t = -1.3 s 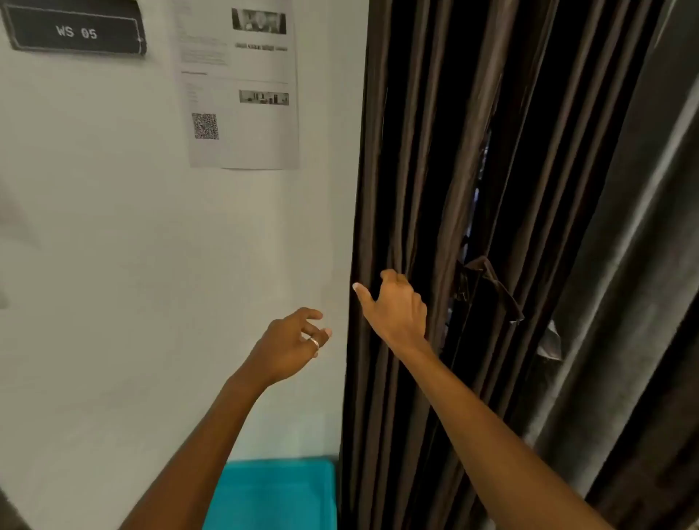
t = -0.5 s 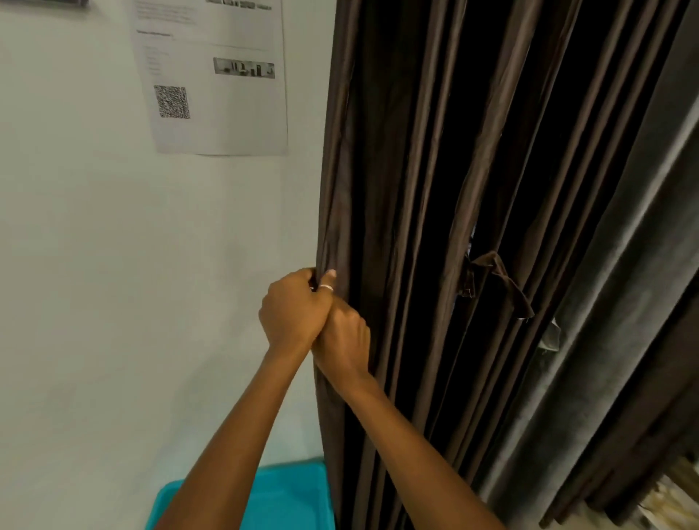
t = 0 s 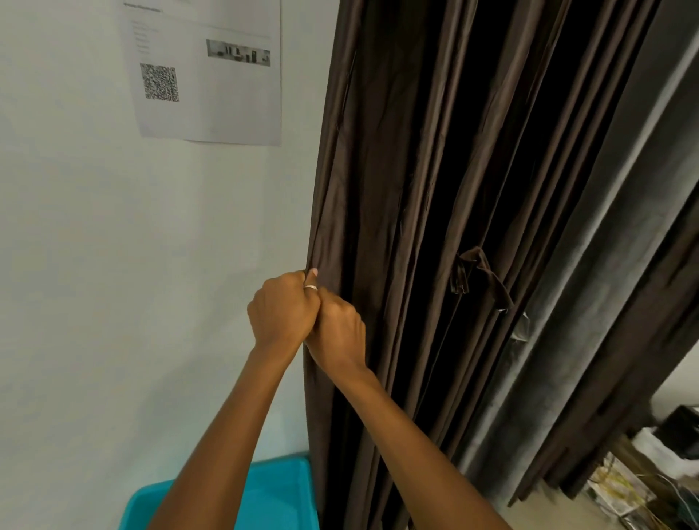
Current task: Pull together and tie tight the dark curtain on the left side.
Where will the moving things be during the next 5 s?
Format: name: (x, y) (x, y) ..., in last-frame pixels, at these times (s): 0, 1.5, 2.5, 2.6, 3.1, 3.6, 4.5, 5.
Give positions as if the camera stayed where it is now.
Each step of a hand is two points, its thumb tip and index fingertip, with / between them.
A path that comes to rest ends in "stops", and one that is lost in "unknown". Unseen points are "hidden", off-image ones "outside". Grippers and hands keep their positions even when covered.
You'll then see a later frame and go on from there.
dark brown curtain: (377, 262) (438, 263) (423, 245) (424, 242) (407, 245) (418, 253) (436, 252) (437, 251)
left hand: (310, 268)/(306, 296) (388, 281)/(387, 314) (367, 270)/(364, 296) (365, 269)/(362, 299) (328, 265)/(326, 300) (342, 268)/(338, 305) (388, 265)/(390, 310) (381, 268)/(380, 295)
right hand: (307, 308)/(308, 307) (404, 294)/(407, 311) (370, 302)/(368, 307) (377, 301)/(373, 303) (460, 264)/(461, 263) (466, 279)/(469, 275) (384, 293)/(381, 299) (383, 294)/(382, 306)

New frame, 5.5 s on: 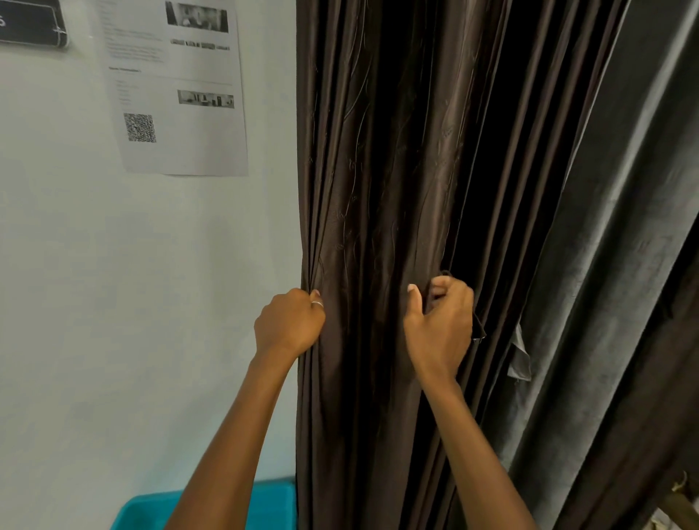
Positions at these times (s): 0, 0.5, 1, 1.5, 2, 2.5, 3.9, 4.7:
dark brown curtain: (374, 268) (366, 269) (352, 275) (347, 273) (352, 267) (356, 258) (370, 260) (365, 257)
left hand: (313, 288)/(306, 320) (290, 281)/(284, 313) (311, 287)/(303, 322) (334, 293)/(329, 328) (346, 294)/(338, 320) (357, 309)/(353, 320) (358, 281)/(344, 264) (373, 273)/(357, 294)
right hand: (413, 286)/(434, 280) (435, 287)/(448, 303) (390, 304)/(396, 324) (340, 326)/(337, 330) (343, 331)/(342, 339) (333, 274)/(359, 266) (391, 295)/(387, 311) (331, 326)/(372, 274)

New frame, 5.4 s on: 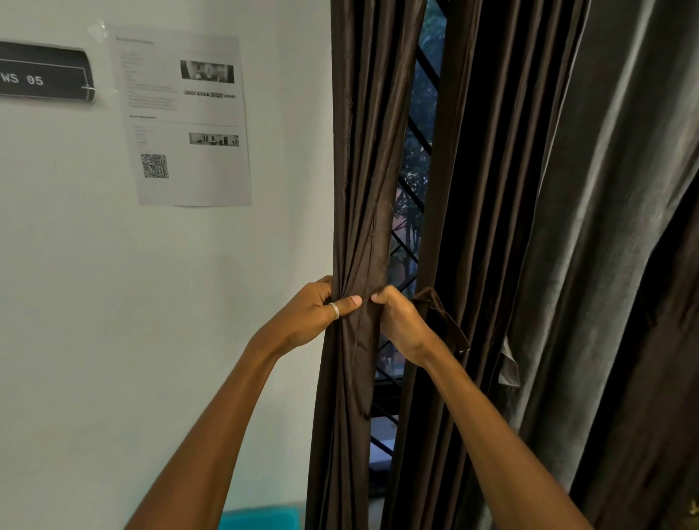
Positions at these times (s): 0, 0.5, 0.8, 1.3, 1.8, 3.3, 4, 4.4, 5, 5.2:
dark brown curtain: (359, 268) (356, 268) (363, 268) (356, 264) (354, 265) (346, 259) (337, 259) (331, 261) (341, 260) (344, 257)
brown fabric curtain tie: hidden hidden hidden (374, 290) (367, 313) (356, 302) (343, 290) (335, 294) (342, 293) (351, 291)
left hand: (356, 295)/(355, 278) (355, 292)/(342, 265) (360, 293)/(353, 273) (350, 293)/(335, 278) (347, 296)/(350, 286) (356, 274)/(356, 277) (336, 288)/(336, 294) (329, 295)/(325, 301) (336, 294)/(339, 298) (346, 298)/(347, 284)
right hand: (370, 297)/(350, 292) (373, 296)/(351, 290) (379, 298)/(355, 290) (368, 290)/(376, 310) (373, 289)/(374, 285) (338, 331)/(331, 341) (355, 293)/(351, 294) (346, 294)/(340, 292) (348, 289)/(349, 289) (353, 278)/(356, 283)

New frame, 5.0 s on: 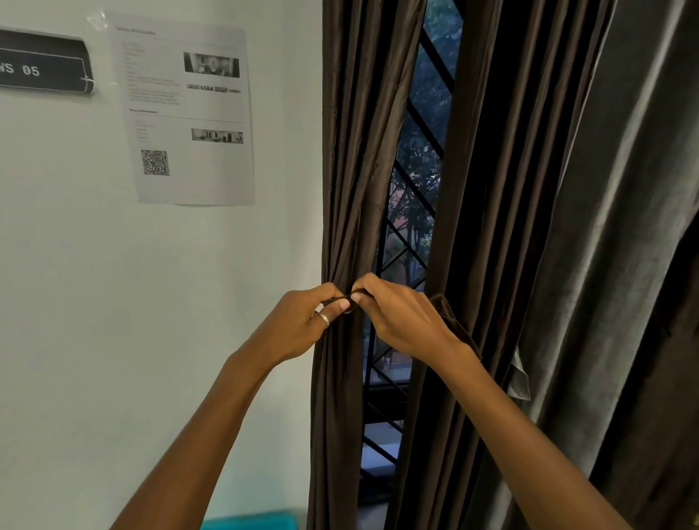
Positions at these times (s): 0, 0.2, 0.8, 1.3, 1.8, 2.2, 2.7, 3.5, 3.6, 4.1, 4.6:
brown fabric curtain tie: (349, 299) (359, 298) (367, 306) (369, 305) (360, 308) (356, 308) (351, 313) (354, 304) (353, 305) (350, 286) (350, 286)
left hand: (343, 301)/(346, 305) (354, 305)/(355, 291) (355, 317)/(354, 314) (357, 310)/(358, 310) (353, 296)/(350, 296) (360, 293)/(345, 304) (340, 307)/(330, 317) (332, 299)/(317, 307) (330, 300)/(316, 307) (331, 311)/(327, 305) (391, 325)/(391, 322)
right hand: (357, 295)/(357, 296) (362, 284)/(364, 289) (355, 284)/(360, 294) (362, 265)/(371, 289) (345, 329)/(364, 304) (366, 311)/(373, 319) (359, 317)/(369, 321) (381, 312)/(391, 319) (379, 313)/(388, 322) (373, 318)/(374, 325) (415, 332)/(413, 335)

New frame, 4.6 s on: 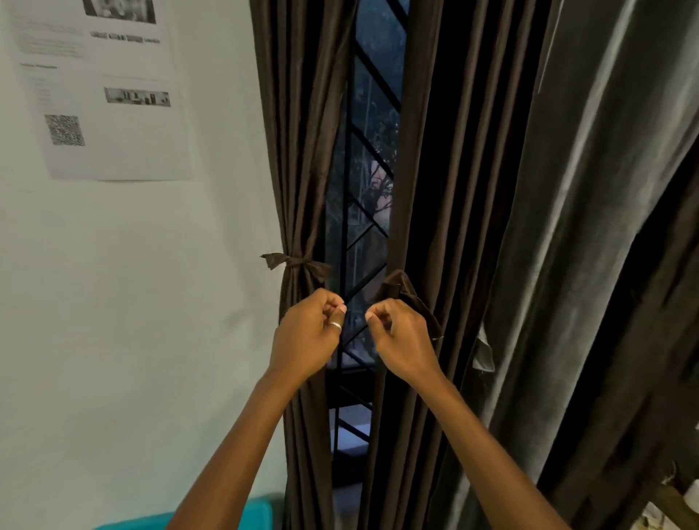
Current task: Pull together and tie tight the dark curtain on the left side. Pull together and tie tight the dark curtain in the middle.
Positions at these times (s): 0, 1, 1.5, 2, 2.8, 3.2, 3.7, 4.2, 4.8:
dark brown curtain with leaf pattern: (440, 268) (435, 267) (432, 261) (408, 261) (426, 264) (434, 265) (428, 264) (416, 263) (442, 269)
brown fabric tie with white tip: (418, 301) (378, 299) (396, 365) (345, 359) (365, 361) (362, 365) (358, 359) (321, 362) (394, 363)
left hand: (342, 308)/(343, 306) (397, 303)/(396, 302) (389, 284)/(390, 291) (342, 283)/(340, 288) (381, 289)/(379, 293) (391, 289)/(391, 292) (371, 280)/(367, 296) (349, 276)/(345, 292) (411, 287)/(403, 317)
right hand: (371, 315)/(368, 318) (391, 305)/(382, 295) (390, 318)/(377, 303) (450, 273)/(456, 278) (410, 304)/(417, 308) (391, 307)/(386, 310) (433, 289)/(440, 279) (479, 281)/(499, 294) (421, 308)/(417, 307)

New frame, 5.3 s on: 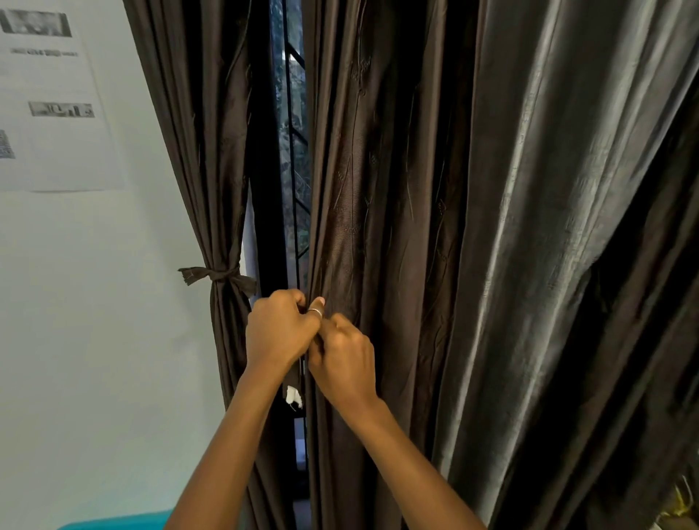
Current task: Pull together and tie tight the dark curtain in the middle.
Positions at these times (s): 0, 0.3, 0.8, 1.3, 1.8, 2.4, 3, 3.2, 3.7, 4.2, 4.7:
dark brown curtain with leaf pattern: (378, 279) (375, 276) (359, 276) (351, 284) (376, 287) (397, 286) (378, 283) (369, 283) (356, 286) (362, 287) (362, 289)
brown fabric tie with white tip: (293, 385) (283, 381) (267, 374) (253, 371) (314, 387) (310, 382) (283, 372) (269, 367) (259, 365) (245, 367) (303, 383)
left hand: (323, 294)/(303, 323) (311, 295)/(285, 323) (290, 289)/(263, 318) (281, 286)/(259, 317) (327, 300)/(315, 329) (346, 289)/(317, 325) (309, 285)/(289, 318) (296, 281)/(274, 314) (285, 280)/(265, 312) (282, 281)/(261, 313) (329, 294)/(307, 327)
right hand: (314, 334)/(314, 330) (338, 319)/(337, 305) (422, 299)/(426, 302) (426, 296)/(430, 302) (339, 318)/(338, 319) (334, 319)/(333, 328) (435, 288)/(472, 277) (449, 297)/(451, 294) (443, 290)/(438, 287) (445, 299)/(468, 316) (397, 328)/(395, 322)

